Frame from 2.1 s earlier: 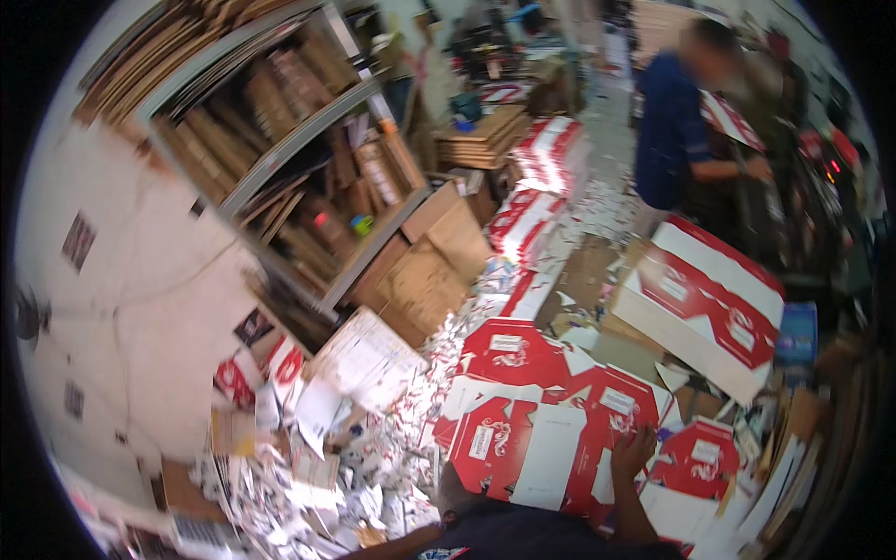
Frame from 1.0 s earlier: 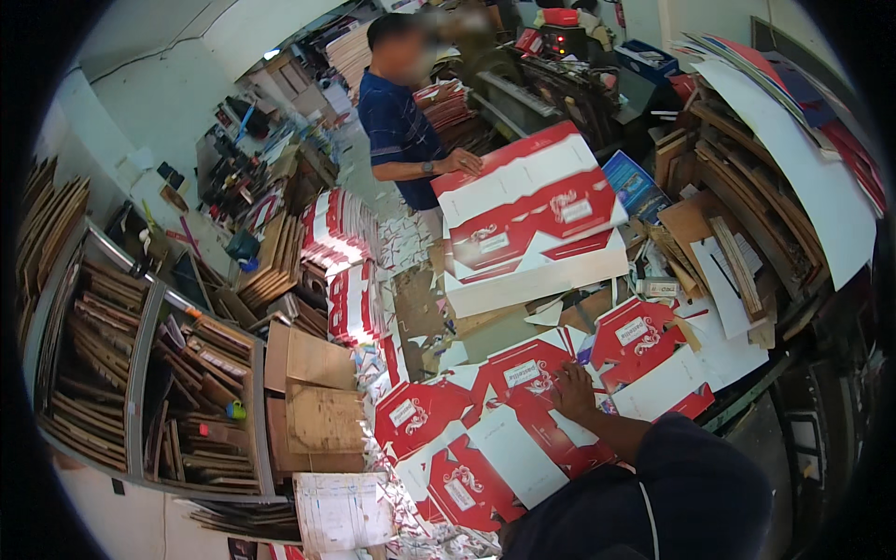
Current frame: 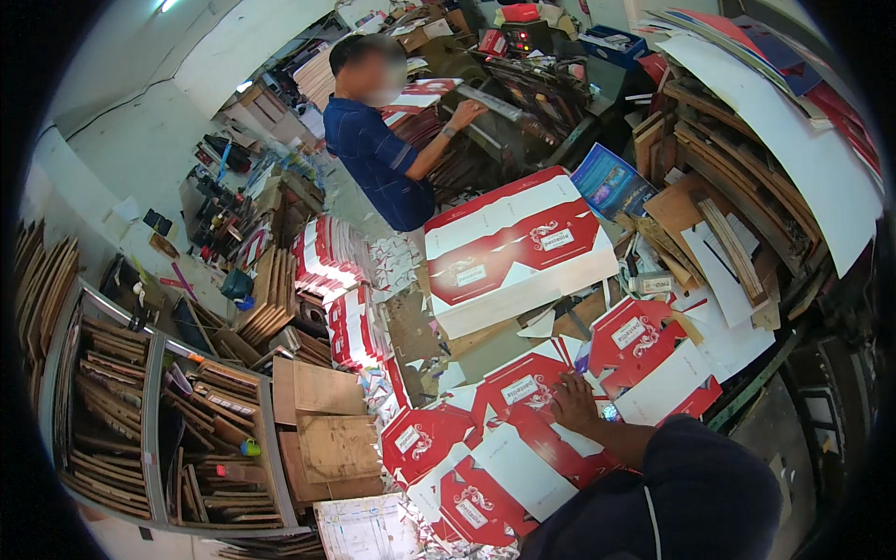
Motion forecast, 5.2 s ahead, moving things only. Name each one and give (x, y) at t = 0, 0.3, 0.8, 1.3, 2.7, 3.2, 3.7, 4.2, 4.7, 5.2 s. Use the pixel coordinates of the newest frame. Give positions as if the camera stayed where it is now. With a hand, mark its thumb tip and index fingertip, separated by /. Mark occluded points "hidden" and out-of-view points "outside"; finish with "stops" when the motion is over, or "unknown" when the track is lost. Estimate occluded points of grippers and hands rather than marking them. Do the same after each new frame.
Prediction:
stack of red and white die-cut box blanks: (512, 476) (512, 476) (512, 476) (512, 476) (512, 476) (512, 476) (524, 471) (522, 473) (490, 461) (510, 427)
left hand: (486, 489)/(486, 480) (489, 483)/(489, 475) (489, 498)/(489, 491) (482, 516)/(486, 509) outside (389, 559)/(379, 554) (470, 512)/(448, 517) (472, 507)/(463, 514) (455, 517)/(436, 510) (506, 465)/(452, 450)
right hand: (557, 401)/(558, 383) (557, 401)/(559, 382) (559, 400)/(561, 381) (560, 399)/(562, 379) (562, 396)/(563, 376) (563, 391)/(563, 372) (562, 415)/(565, 401) (553, 421)/(559, 418) (537, 420)/(523, 405) (537, 404)/(527, 399)

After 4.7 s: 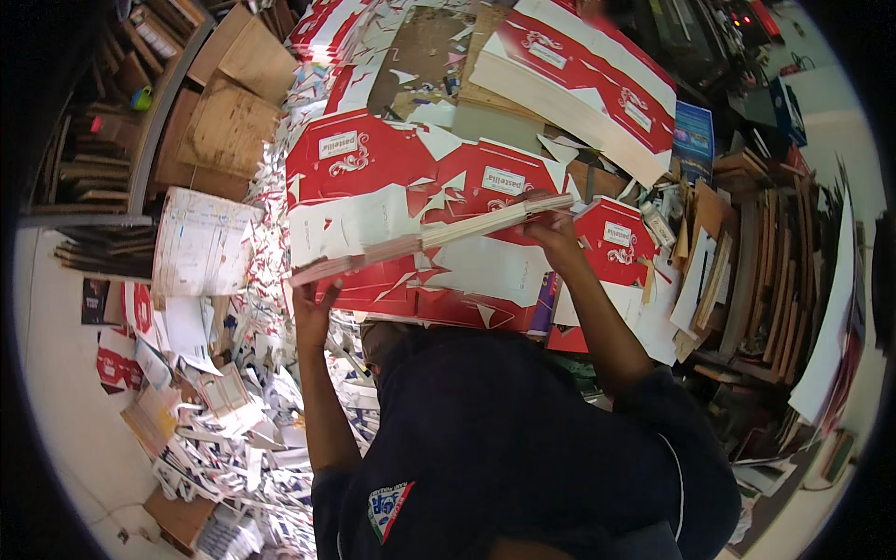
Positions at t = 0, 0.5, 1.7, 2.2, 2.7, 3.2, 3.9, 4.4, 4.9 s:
stack of red and white die-cut box blanks: (437, 239) (479, 216) (435, 282) (444, 289) (452, 286) (428, 304) (431, 283) stops
left hand: (337, 285)/(316, 262) (488, 262)/(456, 197) (456, 247)/(449, 217) (464, 259)/(453, 227) (483, 266)/(470, 232) (484, 256)/(473, 226) (489, 243)/(479, 215) (489, 236)/(478, 208) (485, 239)/(472, 215)
right hand: (522, 232)/(519, 205) (523, 216)/(514, 202) (497, 214)/(495, 218) (502, 227)/(495, 228) (495, 229)/(492, 232) (477, 206)/(484, 208) (583, 50)/(565, 35) (431, 211)/(429, 195) (500, 223)/(499, 215)

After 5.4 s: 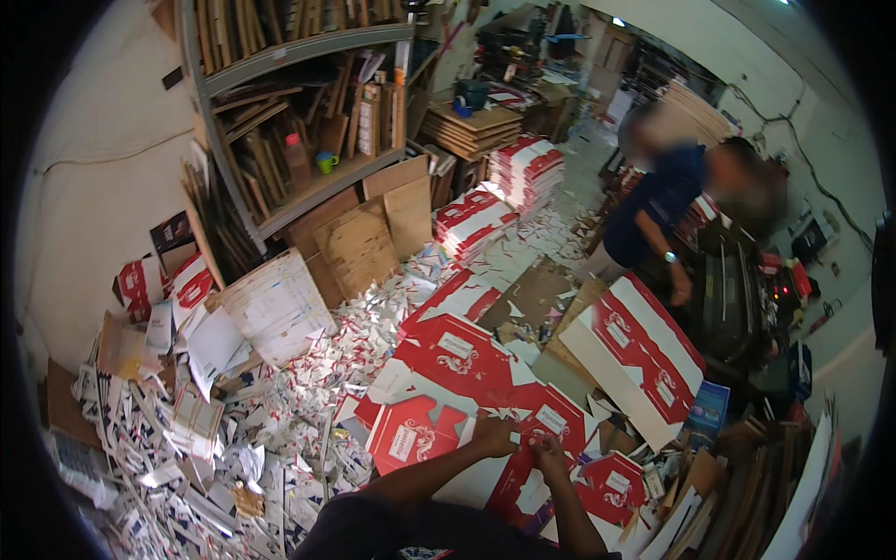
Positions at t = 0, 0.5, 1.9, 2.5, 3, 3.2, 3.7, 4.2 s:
right hand: (529, 440)/(532, 437) (531, 443)/(530, 442) (523, 428)/(518, 434) (520, 435)/(518, 440) (523, 443)/(533, 434) (514, 451)/(524, 438) stops

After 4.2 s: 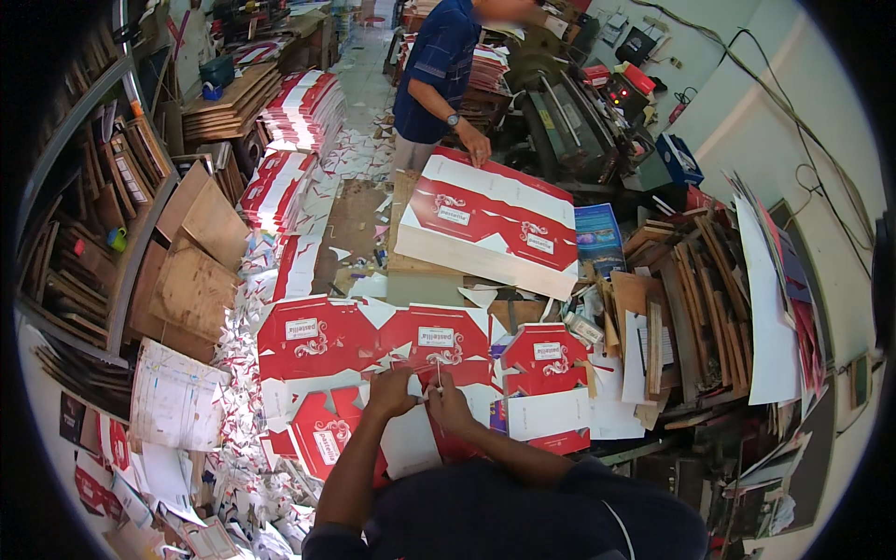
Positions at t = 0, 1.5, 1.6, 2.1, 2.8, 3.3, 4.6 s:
stack of red and white die-cut box blanks: (402, 438) (387, 441) (390, 442) (394, 436) (386, 424) (391, 417) (394, 440)
left hand: (422, 400)/(409, 377) (416, 387)/(398, 371) (407, 380)/(390, 368) (414, 390)/(393, 378) (430, 379)/(414, 379) (430, 373)/(410, 370) (434, 409)/(422, 391)
right hand: (430, 385)/(433, 380) (407, 383)/(529, 317) (496, 340)/(654, 274) (527, 282)/(561, 221) (430, 375)/(428, 365) (434, 368)/(432, 364) (456, 351)/(451, 363)

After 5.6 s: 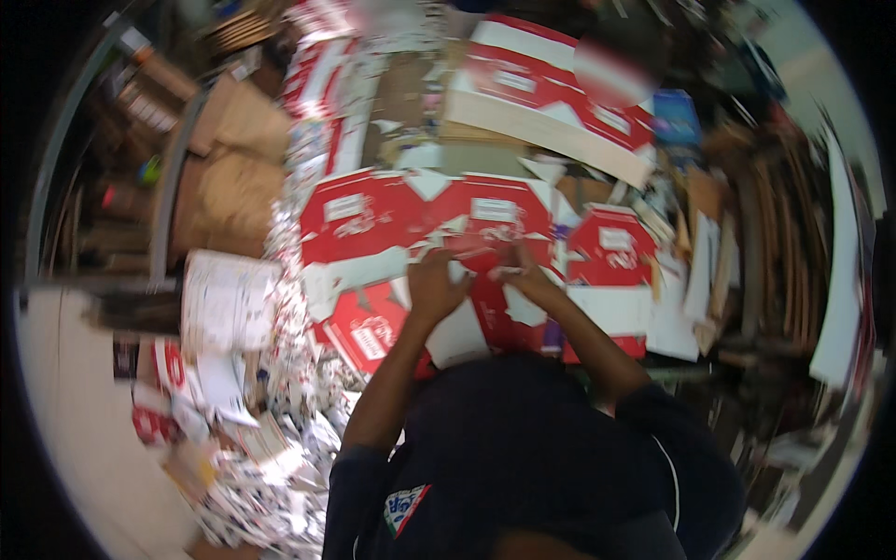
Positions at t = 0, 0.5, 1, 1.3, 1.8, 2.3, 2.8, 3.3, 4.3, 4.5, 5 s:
stack of red and white die-cut box blanks: (442, 322) (416, 324) (413, 273) (429, 267) (428, 264) (434, 273) (431, 243) (441, 238) (426, 240) stops
thin cardboard trim strips: hidden hidden hidden hidden hidden hidden hidden hidden (547, 174) (564, 176) (625, 175)
left hand: (472, 279)/(454, 255) (344, 342)/(323, 312) (303, 329)/(286, 324) (340, 313)/(314, 298) (333, 292)/(316, 277) (335, 288)/(319, 270) (334, 289)/(316, 280) (451, 265)/(414, 209) (476, 233)/(465, 218) stops
right hand: (495, 268)/(502, 242) (474, 328)/(468, 311) (497, 274)/(492, 257) (511, 263)/(515, 232) (498, 228)/(501, 213) (509, 221)/(508, 208) (503, 240)/(501, 227) (504, 227)/(501, 212) (523, 179)/(525, 188) (545, 168)/(540, 173) (630, 170)/(623, 172)

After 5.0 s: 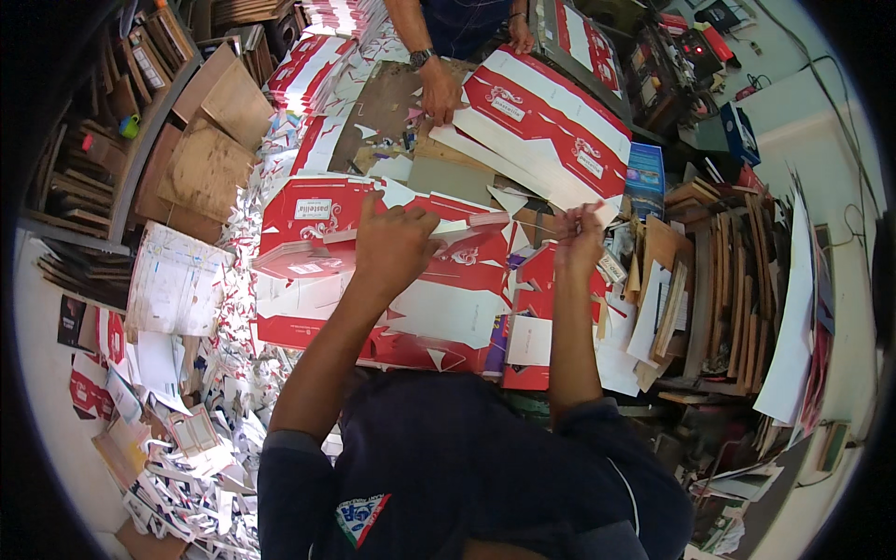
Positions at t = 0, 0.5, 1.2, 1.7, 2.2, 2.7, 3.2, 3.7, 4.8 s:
stack of red and white die-cut box blanks: (389, 245) (389, 246) (403, 233) (405, 234) (393, 229) (348, 179) (409, 243) (365, 256) (547, 329)
left hand: (433, 242)/(428, 227) (426, 240)/(413, 218) (405, 230)/(385, 208) (407, 234)/(385, 216) (398, 209)/(374, 191) (295, 110)/(272, 113) (414, 253)/(396, 239) (249, 282)/(210, 240) (546, 255)/(562, 226)
right hand: (591, 207)/(584, 208) (427, 143)/(433, 98) (468, 215)/(460, 204) (553, 186)/(546, 181) (431, 285)/(420, 245) (445, 251)/(448, 212) (431, 269)/(463, 222) (433, 280)/(447, 257) (545, 387)/(540, 396)

